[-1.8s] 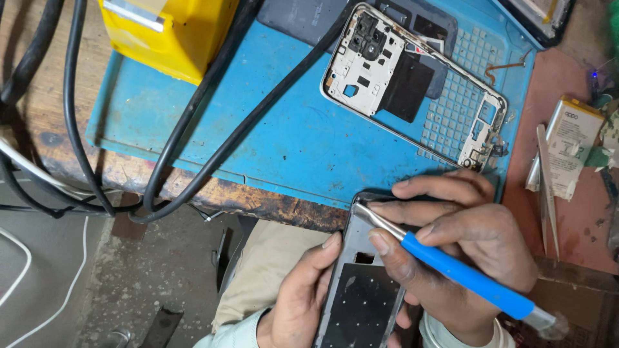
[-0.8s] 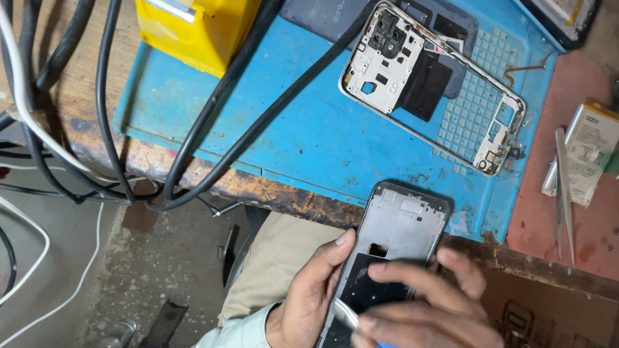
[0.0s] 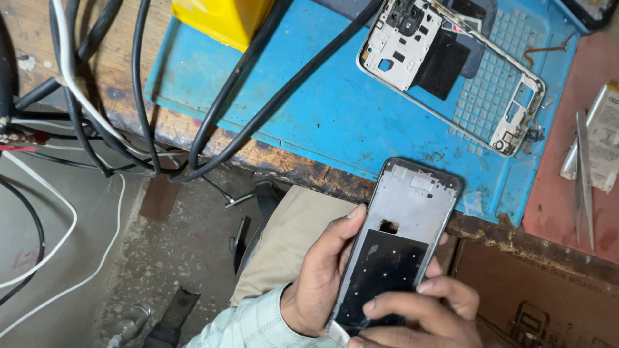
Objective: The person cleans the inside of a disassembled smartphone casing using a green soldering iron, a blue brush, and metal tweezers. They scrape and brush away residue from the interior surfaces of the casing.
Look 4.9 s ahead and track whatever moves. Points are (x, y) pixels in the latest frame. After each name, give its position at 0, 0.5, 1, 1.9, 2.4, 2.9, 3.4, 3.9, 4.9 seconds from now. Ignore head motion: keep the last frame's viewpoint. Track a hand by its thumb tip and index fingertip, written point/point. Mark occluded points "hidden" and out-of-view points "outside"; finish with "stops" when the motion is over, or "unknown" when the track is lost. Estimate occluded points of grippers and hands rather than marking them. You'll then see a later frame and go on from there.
gray phone casing with black panel: (395, 246) (390, 242) (387, 245) (342, 172) (378, 110) (391, 77) (378, 80) (344, 68) (350, 60)
blue brush with metal scraper tip: (340, 335) (426, 334) (459, 280) (536, 312) (604, 158) (593, 160) (491, 277) (510, 231) (499, 262)
left hand: (358, 204)/(431, 228) (346, 206)/(410, 215) (337, 212)/(408, 243) (271, 154)/(376, 130) (373, 110)/(397, 52) outside outside outside outside
right hand: (361, 319)/(349, 318) (370, 296)/(382, 281) (387, 255)/(402, 236) (485, 273)/(507, 249) (510, 122)/(520, 100) (476, 95)/(500, 83) (414, 218)/(433, 199) (431, 187)/(437, 185) (414, 196)/(427, 188)

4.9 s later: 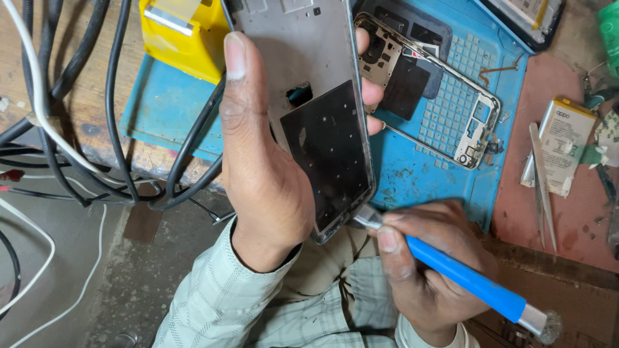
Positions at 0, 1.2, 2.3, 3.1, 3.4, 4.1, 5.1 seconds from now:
gray phone casing with black panel: (311, 106) (321, 98) (311, 103) (304, 100) (304, 104) (299, 100) (226, 113)
blue brush with metal scraper tip: (460, 276) (475, 255) (465, 256) (462, 259) (473, 227) (470, 261) (389, 159)
left hand: (211, 56)/(324, 38) (229, 49)/(327, 43) (213, 52)/(322, 37) (204, 39)/(320, 30) (205, 38)/(317, 32) (206, 60)/(314, 38) (82, 134)/(211, 30)
right hand: (383, 218)/(395, 210) (378, 218)/(437, 204) (368, 219)/(406, 203) (373, 211)/(410, 194) (387, 204)/(416, 192) (368, 228)/(396, 209) (434, 219)/(484, 176)

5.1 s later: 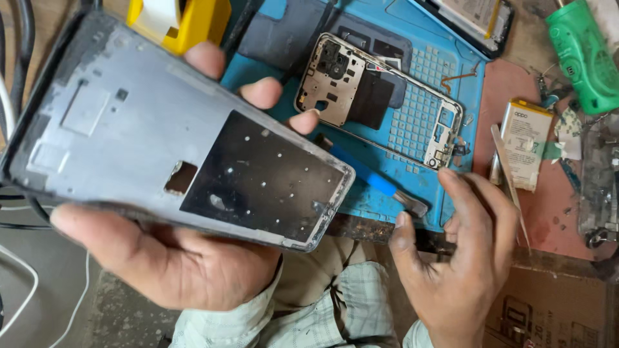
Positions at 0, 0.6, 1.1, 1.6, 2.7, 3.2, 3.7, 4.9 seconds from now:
gray phone casing with black panel: (184, 153) (377, 304) (337, 296) (326, 291) (322, 278) (322, 278) (322, 286) (326, 291)
metal tweezers: (509, 184) (509, 184) (509, 184) (488, 173) (423, 218) (428, 219) (439, 220) (439, 224)
left hand: (38, 190)/(161, 78) (248, 288)/(291, 222) (278, 241)/(325, 197) (270, 235)/(330, 195) (270, 241)/(346, 231) (270, 244)/(343, 230) (269, 243)/(341, 225) (274, 244)/(344, 234)
right hand: (409, 228)/(449, 185) (418, 329)/(417, 306) (455, 243)/(462, 196) (511, 215)/(524, 207) (367, 215)/(395, 194) (355, 214)/(371, 202) (359, 207)/(406, 196) (353, 208)/(397, 196)

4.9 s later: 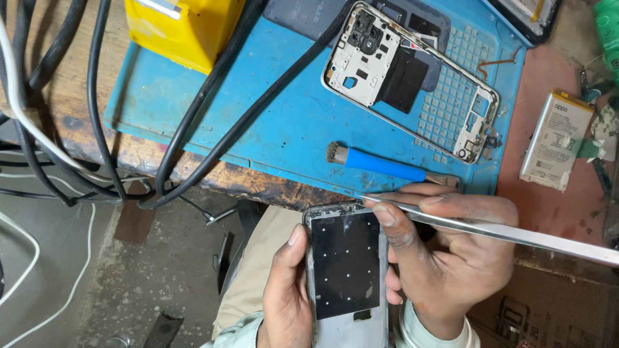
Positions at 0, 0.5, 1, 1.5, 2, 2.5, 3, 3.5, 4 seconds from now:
metal tweezers: (495, 230) (498, 232) (492, 239) (524, 250) (515, 255) (511, 253) (495, 244) (492, 248) (492, 233)
left hand: (294, 230)/(370, 226) (293, 231)/(371, 223) (294, 226)/(378, 223) (293, 231)/(377, 223) (297, 233)/(378, 225) (297, 232)/(381, 225) (297, 234)/(374, 226) (293, 238)/(338, 225) (291, 245)/(331, 231)
right hand: (390, 202)/(444, 194) (398, 195)/(445, 196) (413, 223)/(448, 193) (444, 215)/(472, 210) (434, 211)/(469, 209) (432, 216)/(466, 208) (404, 213)/(435, 202) (414, 217)/(446, 204) (405, 210)/(441, 200)

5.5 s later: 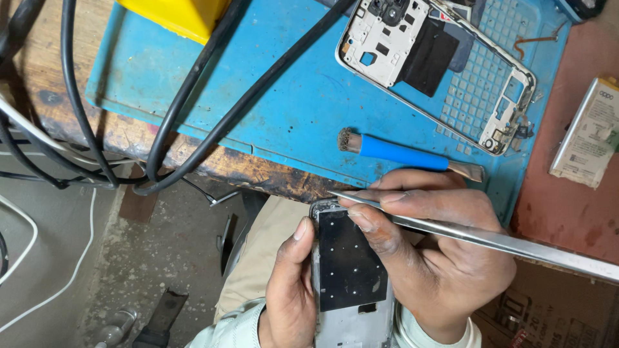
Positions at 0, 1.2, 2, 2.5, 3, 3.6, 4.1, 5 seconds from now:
metal tweezers: (479, 237) (470, 245) (476, 245) (472, 243) (459, 227) (464, 240) (464, 245) (453, 255)
left hand: (299, 227)/(344, 213) (302, 228)/(349, 213) (299, 229)/(347, 214) (300, 228)/(350, 215) (300, 222)/(352, 213) (301, 223)/(352, 211) (304, 222)/(354, 211) (303, 220)/(369, 208)
right hand: (370, 204)/(408, 195) (377, 205)/(407, 198) (387, 203)/(418, 181) (389, 203)/(419, 192) (356, 204)/(390, 190) (378, 203)/(403, 200) (372, 205)/(403, 191) (360, 206)/(387, 197)

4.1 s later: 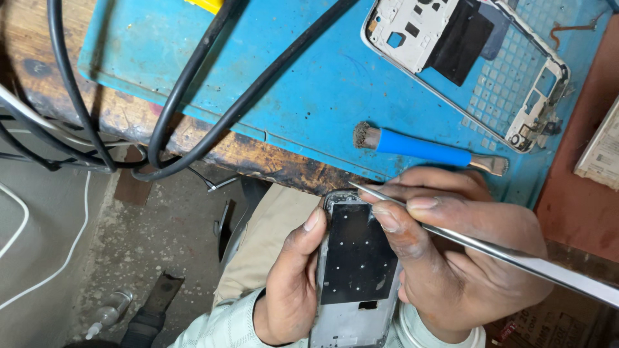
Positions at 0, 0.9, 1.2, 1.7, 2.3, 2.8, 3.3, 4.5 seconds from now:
gray phone casing with black panel: (357, 273) (349, 276) (351, 273) (350, 275) (347, 269) (346, 270) (347, 267) (342, 265)
metal tweezers: (493, 251) (482, 262) (483, 242) (471, 260) (492, 258) (482, 209) (478, 239) (470, 228)
left hand: (310, 214)/(363, 205) (311, 212)/(383, 203) (307, 204)/(391, 223) (308, 211)/(379, 212) (306, 208)/(381, 215) (307, 200)/(388, 234) (308, 201)/(385, 226) (304, 197)/(388, 230)
right hand: (391, 201)/(428, 189) (379, 202)/(410, 194) (360, 206)/(398, 186) (353, 222)/(385, 203) (378, 190)/(403, 186) (356, 187)/(380, 174) (356, 193)/(384, 177) (359, 197)/(383, 182)

